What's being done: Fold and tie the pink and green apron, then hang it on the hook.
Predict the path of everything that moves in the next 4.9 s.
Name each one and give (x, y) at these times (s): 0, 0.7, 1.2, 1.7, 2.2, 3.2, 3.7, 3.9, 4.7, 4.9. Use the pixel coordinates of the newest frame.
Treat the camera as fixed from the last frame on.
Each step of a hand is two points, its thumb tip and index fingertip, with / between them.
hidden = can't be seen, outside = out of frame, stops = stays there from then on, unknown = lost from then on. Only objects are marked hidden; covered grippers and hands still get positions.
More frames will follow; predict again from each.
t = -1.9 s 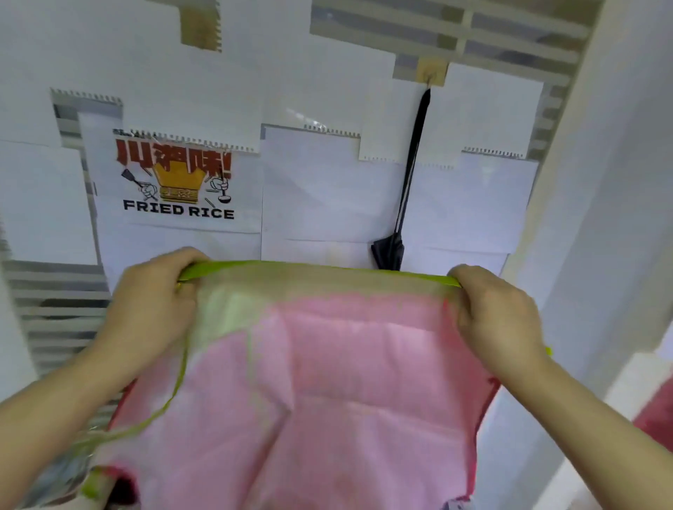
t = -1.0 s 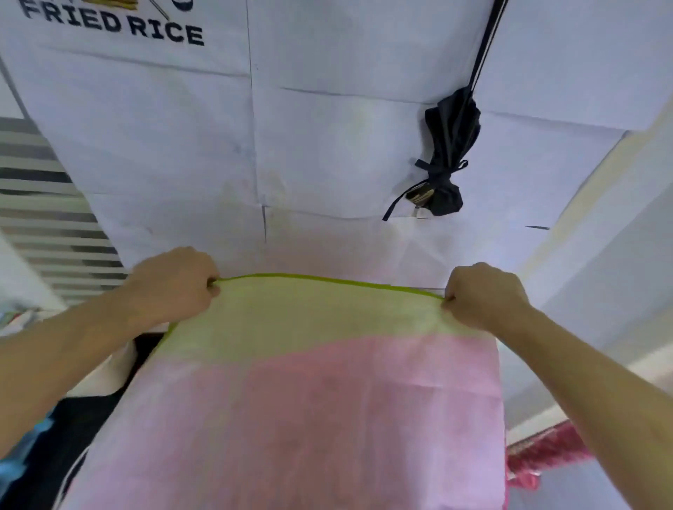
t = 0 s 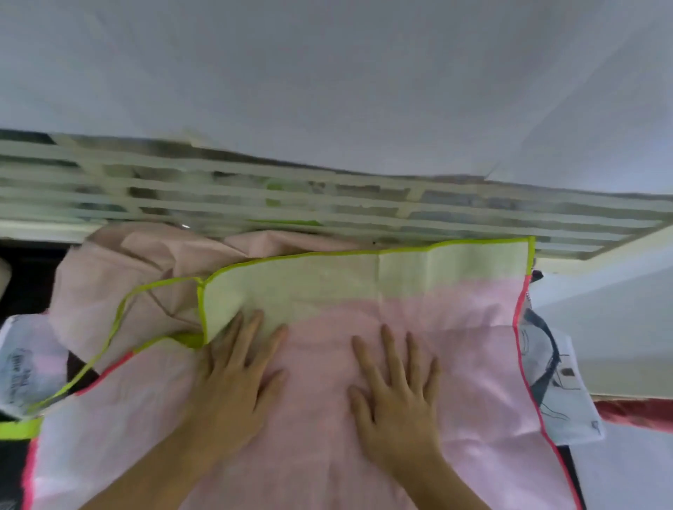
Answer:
pink and green apron: (316, 405) (314, 423) outside outside outside (322, 501) (322, 447) (321, 457) (334, 424) (335, 426)
left hand: (281, 375)/(279, 330) (284, 408)/(292, 370) outside/(268, 504) outside outside (186, 478)/(174, 431) (206, 391)/(178, 354) (251, 412)/(249, 398) (283, 420)/(287, 386) (262, 408)/(261, 362)
right hand: (352, 395)/(360, 342) (349, 390)/(361, 345) outside outside outside (536, 486)/(537, 453) (502, 432)/(542, 396) (439, 439)/(451, 396) (371, 437)/(380, 386) (405, 455)/(409, 396)

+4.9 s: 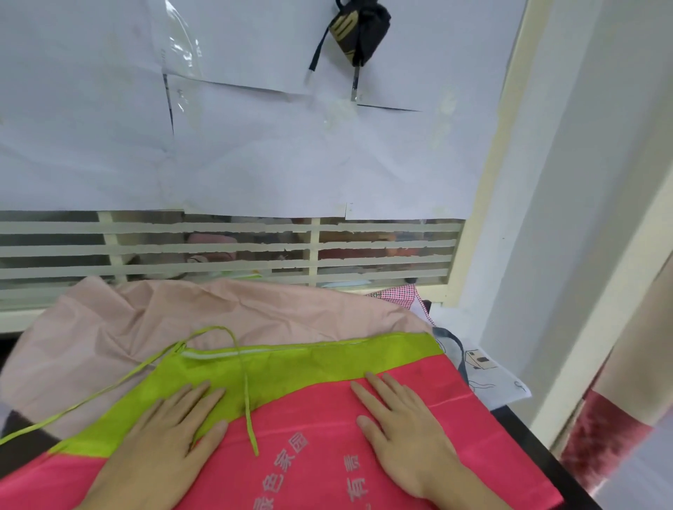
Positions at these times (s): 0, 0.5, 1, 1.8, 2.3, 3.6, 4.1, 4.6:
pink and green apron: (294, 431) (292, 454) (260, 479) (253, 484) (271, 479) (262, 486) (257, 406) (273, 411)
left hand: (218, 422)/(216, 405) (273, 495)/(264, 459) outside/(226, 452) (188, 391)/(202, 389) outside/(265, 472) outside (115, 377)/(115, 382) (231, 420)/(246, 382)
right hand: (358, 412)/(352, 377) (319, 475)/(320, 413) (383, 483)/(376, 422) (388, 483)/(376, 421) (386, 492)/(377, 426) (504, 495)/(502, 502) (437, 336)/(449, 349) (343, 421)/(337, 381)

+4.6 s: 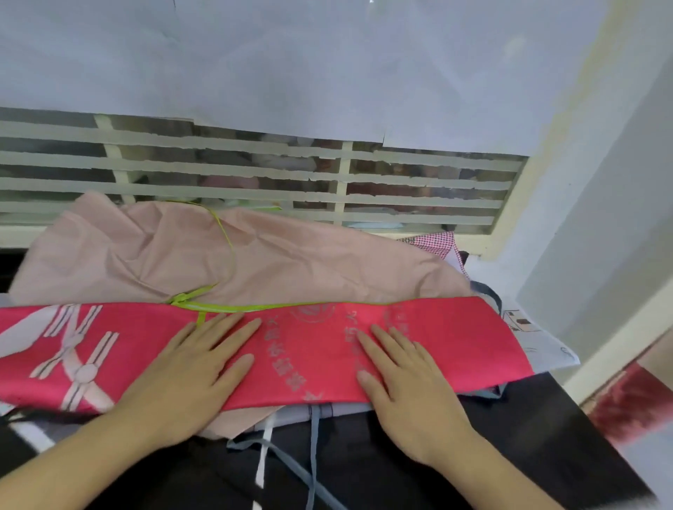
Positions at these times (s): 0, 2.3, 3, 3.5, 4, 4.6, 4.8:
pink and green apron: (289, 352) (229, 344) (297, 358) (272, 363) (263, 357) (141, 357) (118, 370)
left hand: (243, 357)/(260, 319) (304, 396)/(324, 384) (291, 409)/(294, 339) (292, 405)/(287, 336) (292, 401)/(282, 336) outside/(54, 334) outside/(12, 396)
right hand: (365, 370)/(360, 327) (339, 385)/(336, 368) (508, 370)/(524, 382) (466, 335)/(456, 341) (390, 342)/(400, 330) (114, 439)/(70, 352) (136, 442)/(110, 371)

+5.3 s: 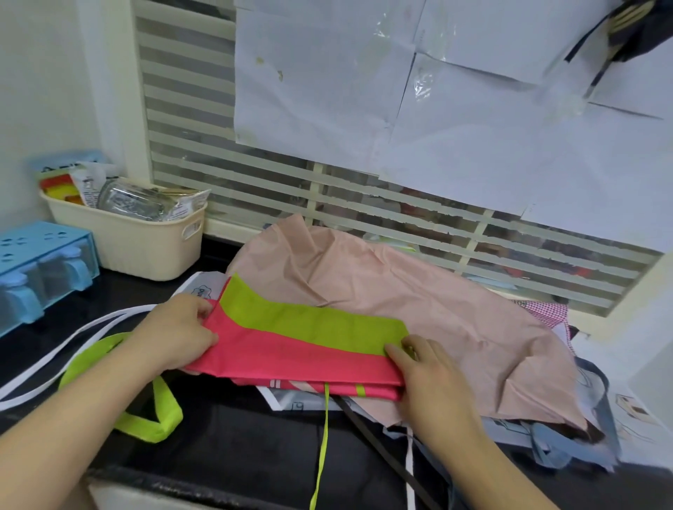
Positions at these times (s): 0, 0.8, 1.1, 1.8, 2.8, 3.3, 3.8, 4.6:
pink and green apron: (305, 347) (297, 358) (302, 358) (349, 372) (385, 408) (375, 409) (332, 420) (329, 407)
left hand: (213, 337)/(218, 331) (310, 368)/(298, 322) (310, 366)/(297, 321) (347, 373)/(337, 334) (425, 442)/(413, 382) (380, 448)/(362, 387) (327, 359)/(343, 371) (329, 428)/(314, 387)
right hand: (412, 411)/(393, 368) (369, 363)/(387, 332) (402, 375)/(414, 351) (454, 385)/(439, 371) (499, 410)/(486, 420) (413, 427)/(419, 422) outside/(358, 434) (362, 403)/(346, 374)

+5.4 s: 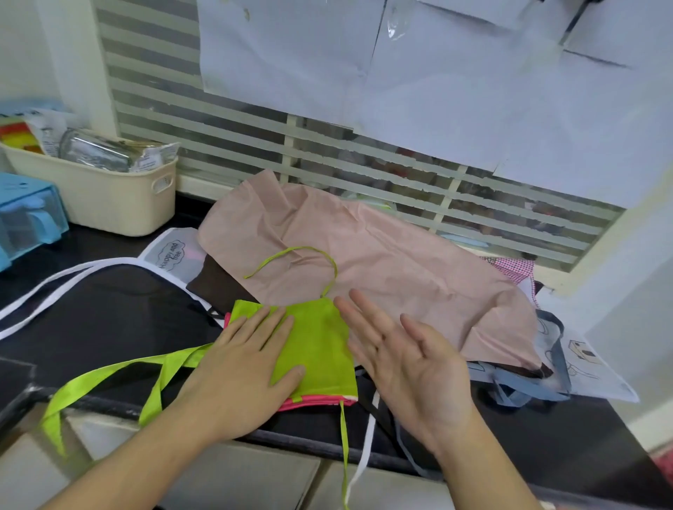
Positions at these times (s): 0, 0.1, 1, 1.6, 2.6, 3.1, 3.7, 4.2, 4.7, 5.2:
pink and green apron: (300, 352) (301, 352) (290, 349) (293, 344) (262, 355) (276, 349) (357, 303) (352, 249) (350, 247) (376, 258)
left hand: (303, 364)/(293, 306) (302, 365)/(293, 308) (321, 391)/(291, 306) (292, 374)/(297, 320) (255, 339)/(237, 289) (262, 337)/(234, 306) (360, 280)/(352, 297) (349, 242)/(348, 255) (357, 245)/(353, 244) (377, 266)/(382, 263)
right hand: (390, 321)/(351, 301) (394, 312)/(339, 315) (326, 357)/(330, 367) (314, 371)/(309, 364) (265, 376)/(275, 351) (283, 356)/(277, 336) (365, 307)/(366, 283) (359, 273)/(361, 273) (378, 291)/(374, 245) (377, 268)/(379, 265)

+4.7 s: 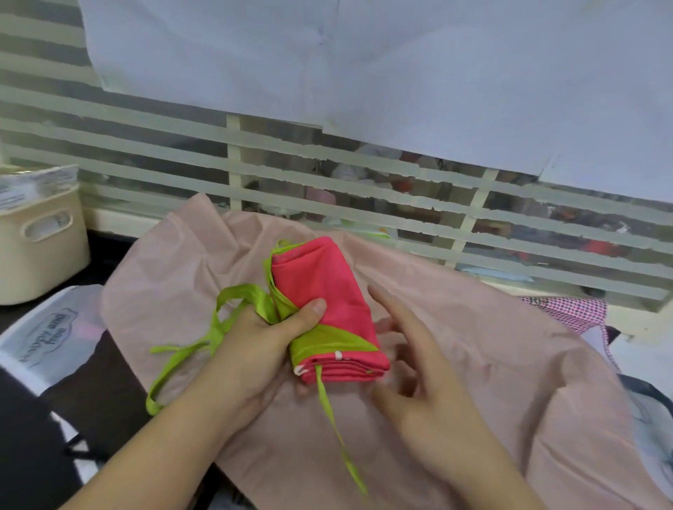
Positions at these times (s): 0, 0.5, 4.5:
pink and green apron: (324, 310) (363, 336) (337, 321)
left hand: (333, 307)/(329, 302) (365, 351)/(373, 345) (336, 310)/(323, 294)
right hand: (372, 381)/(360, 308) (364, 357)/(368, 348) (371, 371)/(391, 354)

